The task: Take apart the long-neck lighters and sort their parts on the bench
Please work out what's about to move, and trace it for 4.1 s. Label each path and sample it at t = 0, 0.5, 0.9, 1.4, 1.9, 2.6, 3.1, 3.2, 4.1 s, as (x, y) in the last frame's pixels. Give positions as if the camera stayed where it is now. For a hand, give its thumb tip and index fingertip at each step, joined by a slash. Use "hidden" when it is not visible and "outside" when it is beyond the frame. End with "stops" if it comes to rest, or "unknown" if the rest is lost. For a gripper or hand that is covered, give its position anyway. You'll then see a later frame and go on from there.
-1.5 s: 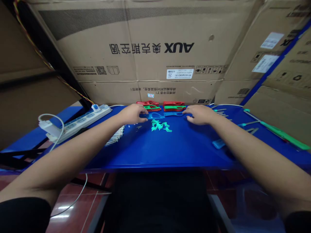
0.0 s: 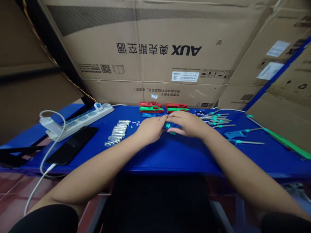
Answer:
blue long-neck lighter: (168, 126) (166, 148) (162, 152) (174, 140) (168, 146) (166, 147) (171, 147) stops
blue lighter shell cover: hidden hidden hidden hidden hidden hidden (170, 142) (170, 141) (178, 128)
left hand: (164, 129)/(167, 118) (161, 153)/(158, 152) (146, 153)/(153, 148) (171, 148)/(169, 140) (161, 155)/(166, 146) (161, 153)/(174, 138) (161, 156)/(173, 139) (160, 155)/(173, 136) (162, 148)/(162, 147)
right hand: (169, 130)/(165, 123) (174, 150)/(180, 148) (186, 157)/(193, 159) (177, 147)/(174, 138) (176, 151)/(172, 145) (173, 152)/(170, 147) (175, 146)/(168, 143) (174, 144)/(169, 141) (188, 125)/(184, 127)

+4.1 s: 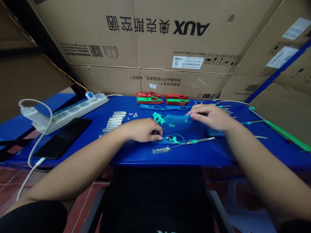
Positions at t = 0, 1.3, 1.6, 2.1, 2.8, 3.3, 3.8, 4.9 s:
blue long-neck lighter: (171, 140) (169, 142) (165, 139) (161, 140) stops
blue lighter shell cover: (178, 119) (178, 108) stops
clear lighter fuel tank: (161, 150) (164, 154) (150, 156) (147, 154) (146, 162) (144, 159) (128, 156) hidden
left hand: (161, 140)/(161, 139) (160, 159)/(157, 156) (152, 159)/(149, 157) (151, 156)/(152, 154) (147, 166)/(151, 160) (148, 165)/(152, 158) (129, 157)/(138, 152) (122, 127)/(118, 113)
right hand: (189, 116)/(185, 118) (176, 152)/(176, 155) (171, 150)/(171, 148) (158, 152)/(159, 152) (156, 162)/(157, 162) (157, 158)/(155, 162) (149, 124)/(149, 127) (189, 119)/(183, 113)

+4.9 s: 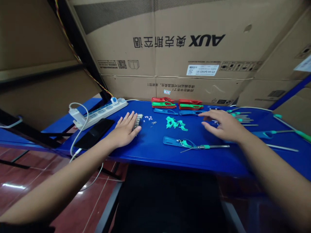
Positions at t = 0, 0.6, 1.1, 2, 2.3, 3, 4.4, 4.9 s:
blue long-neck lighter: (178, 142) (182, 143) (186, 145) (182, 146) (182, 146) (182, 146) (169, 111) (166, 109)
blue long-neck lighter: (245, 143) (245, 143) (245, 143) (245, 143) (245, 143) hidden (240, 141) (221, 145)
metal lighter neck with wires: (208, 147) (207, 147) (210, 143) (206, 130) (200, 123) (191, 104) (246, 129) (246, 129)
left hand: (140, 128)/(137, 115) (163, 126)/(164, 120) (179, 144)/(183, 140) (183, 139)/(183, 128) (186, 127)/(184, 127) (157, 103)/(157, 101) (162, 112)/(162, 110) (189, 132)/(190, 125)
right hand: (203, 124)/(197, 118) (203, 150)/(197, 146) (203, 144)/(199, 143) (198, 130)/(196, 130) (193, 124)/(190, 124) (191, 105)/(191, 106) (243, 136)/(238, 136) (237, 154)/(231, 149)

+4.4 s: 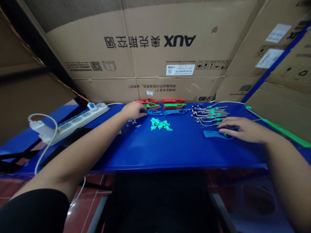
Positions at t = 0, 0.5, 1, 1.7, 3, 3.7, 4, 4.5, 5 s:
blue long-neck lighter: (220, 135) (204, 141) (190, 147) (178, 152) (170, 174) (156, 157) (165, 146) (167, 154) (165, 150)
blue long-neck lighter: (234, 127) (234, 127) (214, 130) (193, 133) stops
left hand: (145, 114)/(146, 112) (171, 132)/(173, 125) (175, 154)/(179, 145) (169, 158)/(176, 147) (170, 184)/(161, 169) (157, 168)/(149, 159) (167, 154)/(161, 143) (171, 164)/(165, 153) (161, 158)/(166, 149)
right hand: (220, 130)/(217, 129) (217, 147)/(212, 143) unknown

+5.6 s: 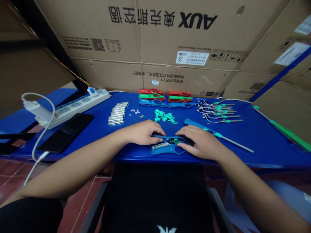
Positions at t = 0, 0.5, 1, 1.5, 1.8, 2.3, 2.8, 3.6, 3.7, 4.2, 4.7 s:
blue long-neck lighter: (168, 146) (169, 138) (170, 137) (170, 136) (170, 136) (168, 137) (171, 137) (167, 138) (165, 136) (162, 135) (165, 134)
blue lighter shell cover: (169, 137) (166, 148) (181, 95) (178, 103) (182, 103) stops
clear lighter fuel tank: (160, 146) (160, 146) (160, 146) (160, 146) (160, 146) (160, 146) (160, 146) (160, 147) (155, 150) (115, 133) (131, 138)
green plastic lighter trigger: (174, 141) (174, 141) (174, 141) (174, 141) (174, 141) (175, 135) (176, 120) hidden hidden hidden hidden
left hand: (163, 141)/(168, 141) (165, 144)/(169, 136) (166, 142)/(170, 135) (170, 149)/(169, 134) (171, 153)/(172, 134) (163, 137)/(166, 136) (163, 137)/(166, 135) (159, 151)/(155, 149) (157, 152)/(152, 151) (118, 135)/(117, 132) (134, 141)/(133, 137)
right hand: (180, 144)/(177, 137) (180, 150)/(179, 151) (191, 96)/(190, 98) (186, 103)/(187, 104) (182, 136)/(182, 134) (173, 139)/(176, 140) (175, 120)/(175, 120) (172, 142)/(172, 145) (172, 141)/(172, 143) (171, 140)/(170, 141) (151, 140)/(146, 136)

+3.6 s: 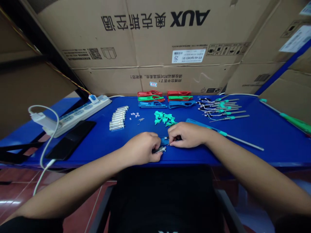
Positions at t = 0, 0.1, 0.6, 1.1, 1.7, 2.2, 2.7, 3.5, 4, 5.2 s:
clear lighter fuel tank: (160, 150) (156, 153) (115, 138) (130, 142) (132, 152) (128, 154) (114, 134) stops
left hand: (160, 154)/(155, 152) (158, 155)/(153, 154) (118, 140)/(118, 137) (133, 145)/(132, 141) (132, 153)/(140, 149) (126, 155)/(133, 153) (118, 135)/(120, 132) (132, 116)/(133, 115) (131, 115)/(141, 116) (162, 145)/(164, 138)
right hand: (172, 144)/(172, 146) (172, 142)/(173, 145) (172, 142)/(170, 143) (151, 143)/(146, 139) (141, 151)/(139, 154) (138, 153)/(144, 155) (133, 114)/(134, 114) (181, 111)/(178, 112) (184, 112)/(181, 114) (175, 137)/(177, 138)

